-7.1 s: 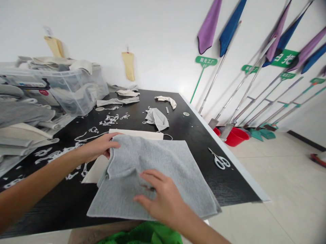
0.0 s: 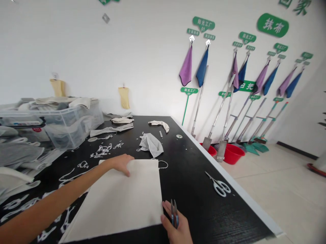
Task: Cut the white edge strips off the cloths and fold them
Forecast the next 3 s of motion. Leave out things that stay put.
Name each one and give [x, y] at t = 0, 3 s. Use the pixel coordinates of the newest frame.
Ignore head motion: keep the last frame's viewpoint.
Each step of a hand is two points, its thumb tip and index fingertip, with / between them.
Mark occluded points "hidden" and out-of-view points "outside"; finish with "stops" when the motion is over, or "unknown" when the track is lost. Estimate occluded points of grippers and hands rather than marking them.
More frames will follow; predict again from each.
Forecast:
blue-handled thread snips: [174, 214] [187, 215]
left hand: [129, 176]/[135, 164] [133, 157]/[140, 153]
right hand: [162, 214]/[163, 203] [176, 208]/[171, 202]

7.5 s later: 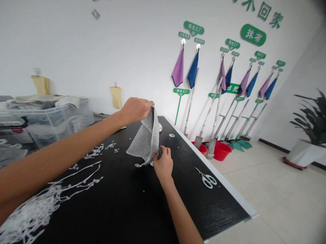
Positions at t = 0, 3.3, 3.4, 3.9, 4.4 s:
small gray cloth: [146, 139] [124, 164] [128, 174] [138, 192] [135, 191]
blue-handled thread snips: [161, 149] [182, 182] [182, 189] [191, 211] [196, 234]
right hand: [156, 154]/[159, 148] [165, 182]/[164, 185] [167, 186]/[166, 189] [178, 207]/[173, 209] [182, 227]/[178, 224]

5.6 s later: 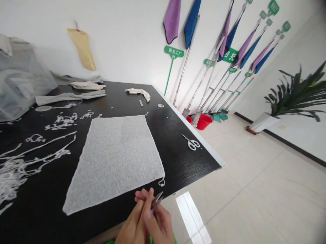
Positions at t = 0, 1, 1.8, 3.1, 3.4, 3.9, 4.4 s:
blue-handled thread snips: [156, 201] [156, 196] [161, 194] [164, 188] [165, 188] [163, 190] [161, 192]
left hand: [147, 219]/[151, 195] [156, 195]/[155, 212] [161, 195]/[158, 214] [164, 187]/[162, 204] [165, 187]/[166, 199] unknown
right hand: [151, 205]/[147, 191] [172, 187]/[169, 187] [173, 189]/[169, 190] [172, 191]/[168, 192] [173, 191]/[168, 194] [180, 189]/[179, 190] [174, 191]/[173, 195]

